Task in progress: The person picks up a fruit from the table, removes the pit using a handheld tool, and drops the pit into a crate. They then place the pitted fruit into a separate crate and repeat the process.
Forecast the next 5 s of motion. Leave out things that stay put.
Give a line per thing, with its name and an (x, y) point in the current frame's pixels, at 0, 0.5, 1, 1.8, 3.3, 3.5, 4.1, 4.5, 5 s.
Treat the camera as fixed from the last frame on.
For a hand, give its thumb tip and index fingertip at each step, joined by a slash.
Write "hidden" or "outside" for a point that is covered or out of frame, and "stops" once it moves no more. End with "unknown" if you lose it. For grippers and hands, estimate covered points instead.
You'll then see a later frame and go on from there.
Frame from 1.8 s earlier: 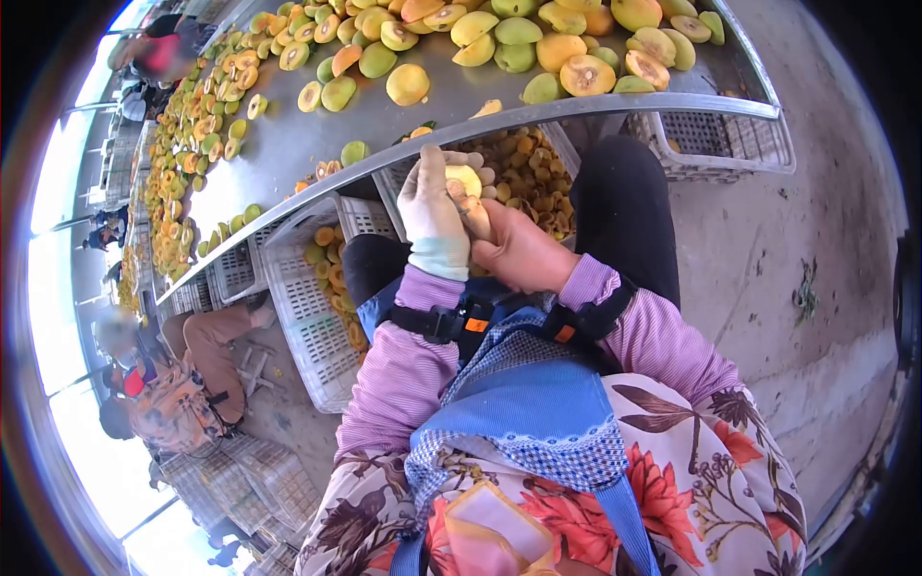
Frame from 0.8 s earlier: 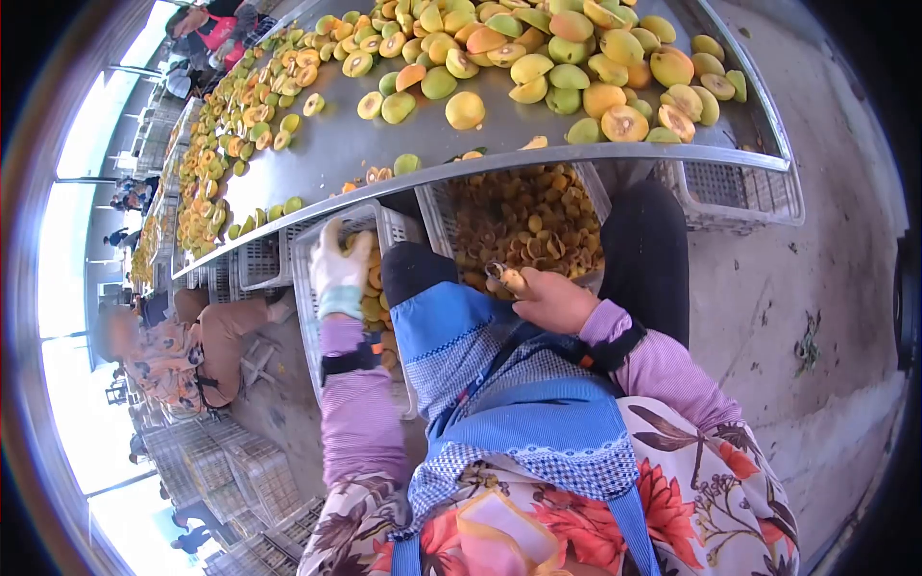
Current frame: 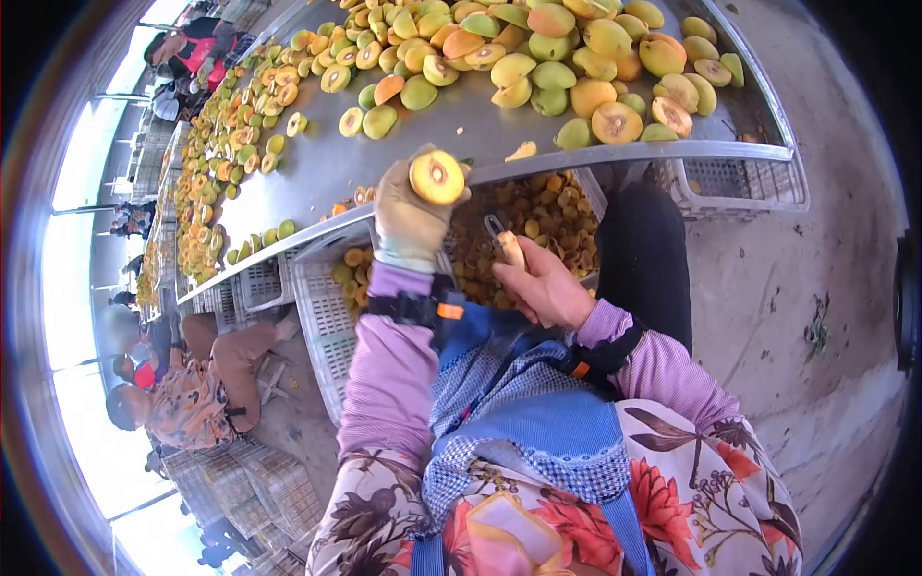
wooden-handled pitting tool: (509, 248) (500, 259) (503, 276) (504, 288) (498, 316) (516, 275) (559, 217) (569, 215) (559, 228)
yellow peach half: (436, 177) (478, 246) (479, 257) (497, 255) (448, 264) hidden hidden hidden hidden
left hand: (401, 164)/(435, 150) (427, 227)/(479, 216) (433, 211)/(492, 224) (483, 230)/(497, 227) (408, 240)/(442, 230) (355, 271)/(335, 255) (621, 33)/outside (553, 77)/(537, 42) (448, 124)/(440, 110)
right hand: (499, 271)/(509, 271) (496, 284)/(504, 249) (501, 303)/(499, 292) (500, 315)/(512, 310) (517, 330)/(518, 310) (523, 303)/(531, 285) (533, 227)/(545, 226) (543, 222)/(552, 226) (539, 239)/(546, 239)

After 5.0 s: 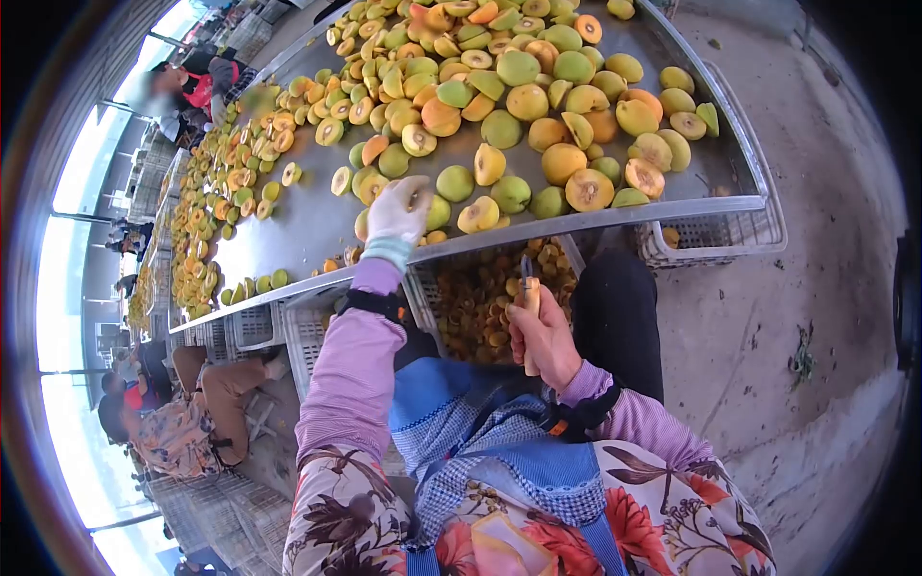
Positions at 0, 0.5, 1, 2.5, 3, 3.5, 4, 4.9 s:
wooden-handled pitting tool: (530, 298) (539, 297) (510, 311) (487, 320) (486, 330) (481, 334) (486, 330) (492, 349)
yellow peach half: (490, 163) (513, 160) (475, 287) (473, 305) (465, 318) (467, 318) (473, 311) (482, 325)
left hand: (431, 194)/(424, 179) (512, 164)/(498, 148) (441, 279)/(468, 260) (463, 290)/(472, 278) (442, 288)/(472, 284) (450, 284)/(469, 289) (470, 278)/(478, 280) (473, 300)/(483, 301)
right hand: (511, 309)/(518, 308) (518, 307)/(524, 305) (496, 330)/(515, 322) (487, 347)/(498, 331) (487, 354)/(486, 336) (484, 359)/(483, 340) (484, 354)/(480, 341) (491, 379)/(487, 376)

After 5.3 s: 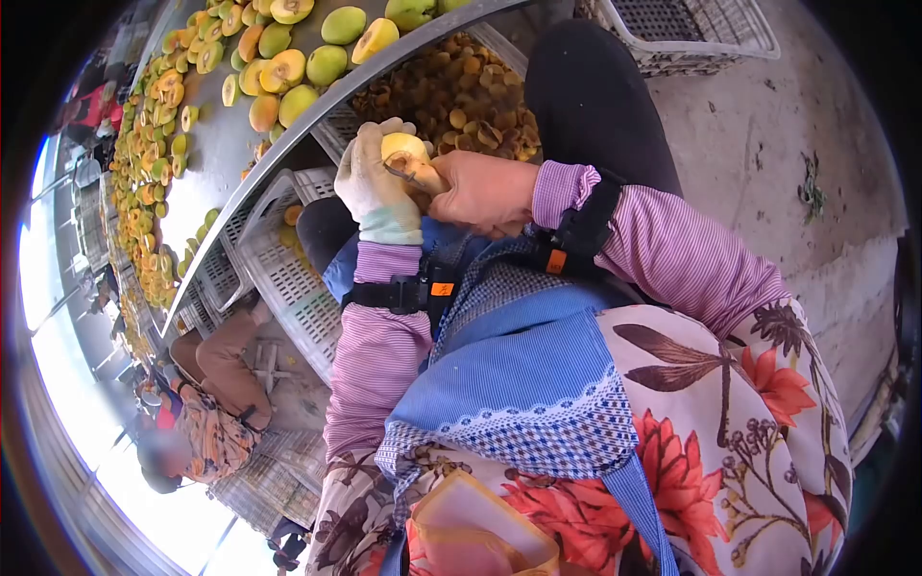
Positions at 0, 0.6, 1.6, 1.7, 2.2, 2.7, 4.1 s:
wooden-handled pitting tool: (425, 176) (424, 185) (429, 195) (425, 201) (425, 196) (431, 211) (427, 191)
yellow peach half: (403, 151) (401, 168) (404, 171) (405, 174) (406, 164) (416, 178) (396, 171)
left hand: (371, 125)/(393, 123) (338, 132)/(404, 141) (382, 135)/(399, 135) (372, 134)/(400, 139) (381, 145)/(399, 135) (387, 146)/(408, 148) (348, 183)/(378, 150)
right hand: (437, 211)/(435, 211) (439, 211)/(438, 195) (430, 233)/(440, 225) (431, 236)/(438, 226) (429, 233)/(443, 225) (438, 242)/(451, 239) (449, 194)/(449, 184)

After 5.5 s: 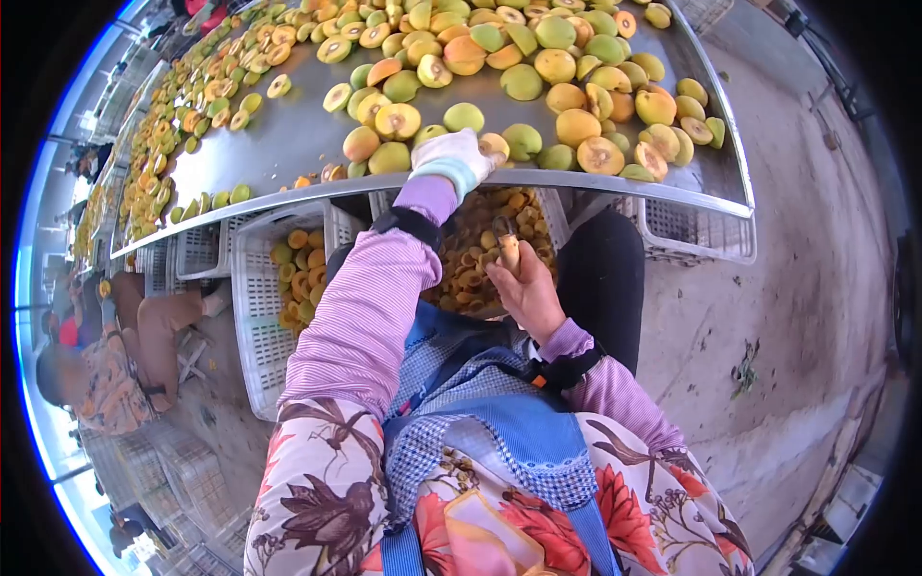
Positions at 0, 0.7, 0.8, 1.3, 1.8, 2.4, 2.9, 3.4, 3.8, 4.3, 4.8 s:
wooden-handled pitting tool: (509, 251) (549, 246) (544, 251) (538, 264) (506, 258) (470, 284) (465, 284) (469, 279) (477, 270) (475, 285) (484, 287)
yellow peach half: (491, 148) (504, 234) (502, 243) (511, 236) (470, 257) (447, 265) (443, 267) (451, 261) (459, 253) (466, 264) (477, 263)
left hand: (494, 152)/(468, 142) (510, 240)/(497, 212) (501, 246)/(490, 221) (481, 270)/(475, 253) (436, 241)/(465, 238) (403, 245)/(446, 239) (403, 243)/(445, 243) (430, 230)/(462, 239) (433, 226)/(464, 227) (470, 226)/(483, 243) (485, 236)/(490, 242)
right hand: (491, 270)/(506, 266) (529, 245)/(525, 229) (520, 251)/(518, 236) (528, 241)/(522, 233) (489, 256)/(485, 259) (462, 304)/(475, 287) (461, 308)/(466, 286) (469, 306)/(471, 289) (475, 300)/(482, 276) (477, 318)/(474, 287) (485, 322)/(484, 312)

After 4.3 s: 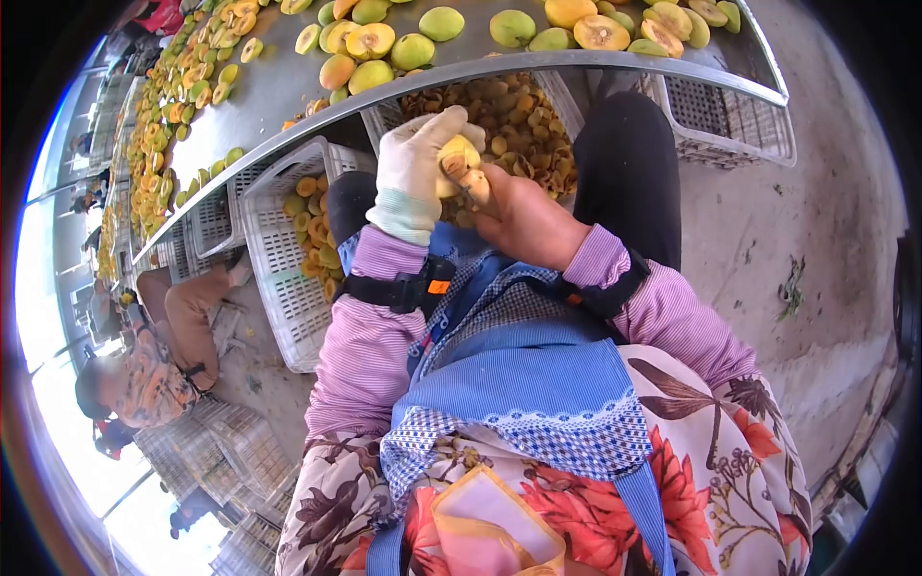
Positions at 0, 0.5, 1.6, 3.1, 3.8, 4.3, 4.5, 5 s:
wooden-handled pitting tool: (473, 181) (483, 182) (469, 205) (459, 161) (507, 139) (467, 171) (463, 171) (475, 172)
yellow peach half: (457, 158) (471, 156) (462, 178) hidden hidden hidden hidden hidden
orange-yellow peach half: (337, 72) (337, 72) (337, 72) (361, 105) (445, 146) (440, 153) (437, 156) (453, 159)
left hand: (449, 113)/(471, 132) (470, 120)/(481, 130) (448, 148)/(461, 151) (317, 95)/(362, 81) (402, 135)/(432, 121) (400, 137)/(427, 121) (396, 140)/(419, 123) (415, 137)/(442, 126)
right hand: (480, 218)/(472, 185) (489, 221)/(487, 210) (482, 243)/(487, 230) (452, 190)/(472, 171) (486, 167)/(497, 155) (463, 200)/(482, 179) (461, 202)/(477, 179) (480, 204)/(478, 177)

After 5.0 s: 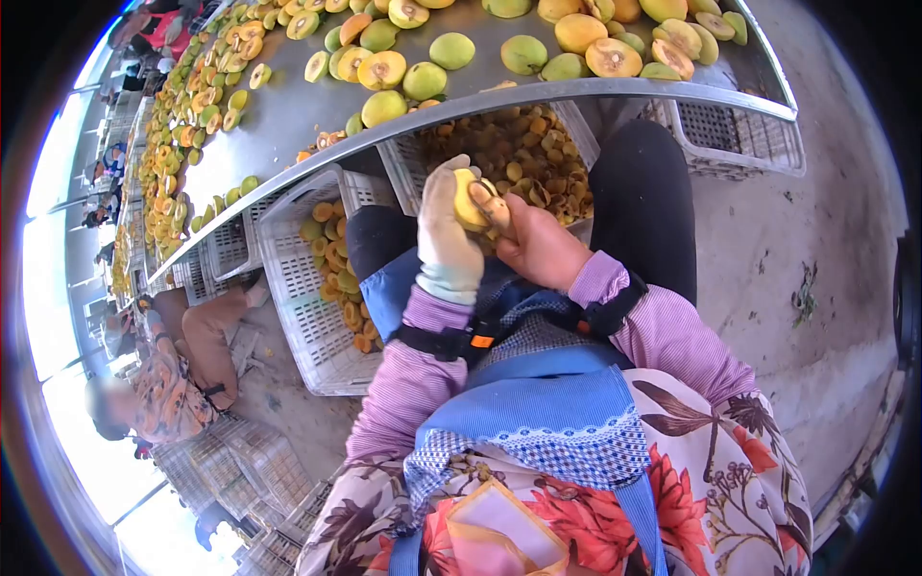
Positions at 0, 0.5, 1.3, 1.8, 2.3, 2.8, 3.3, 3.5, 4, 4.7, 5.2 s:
wooden-handled pitting tool: (494, 210) (478, 207) (501, 167) (475, 159) (442, 187) (437, 181) (426, 190) (432, 189) (447, 198) (460, 196) (453, 211)
orange-yellow peach half: (473, 199) (451, 190) (429, 184) (410, 177) (408, 177) (389, 168) (392, 180) (398, 182) (424, 192) (425, 194) (429, 201)
left hand: (434, 178)/(460, 164) (408, 173)/(436, 151) (407, 168)/(434, 147) (393, 158)/(417, 143) (390, 155)/(411, 141) (403, 153)/(402, 143) (376, 161)/(393, 157) (388, 154)/(403, 153) (414, 156)/(431, 158) (429, 165)/(437, 162) (428, 169)/(441, 168)
right hand: (500, 242)/(498, 215) (487, 238)/(490, 212) (483, 199)/(492, 176) (455, 192)/(470, 180) (444, 214)/(452, 184) (440, 210)/(438, 178) (438, 223)/(445, 200) (444, 219)/(449, 197) (455, 224)/(469, 198) (479, 222)/(476, 207) (467, 251)/(472, 241)

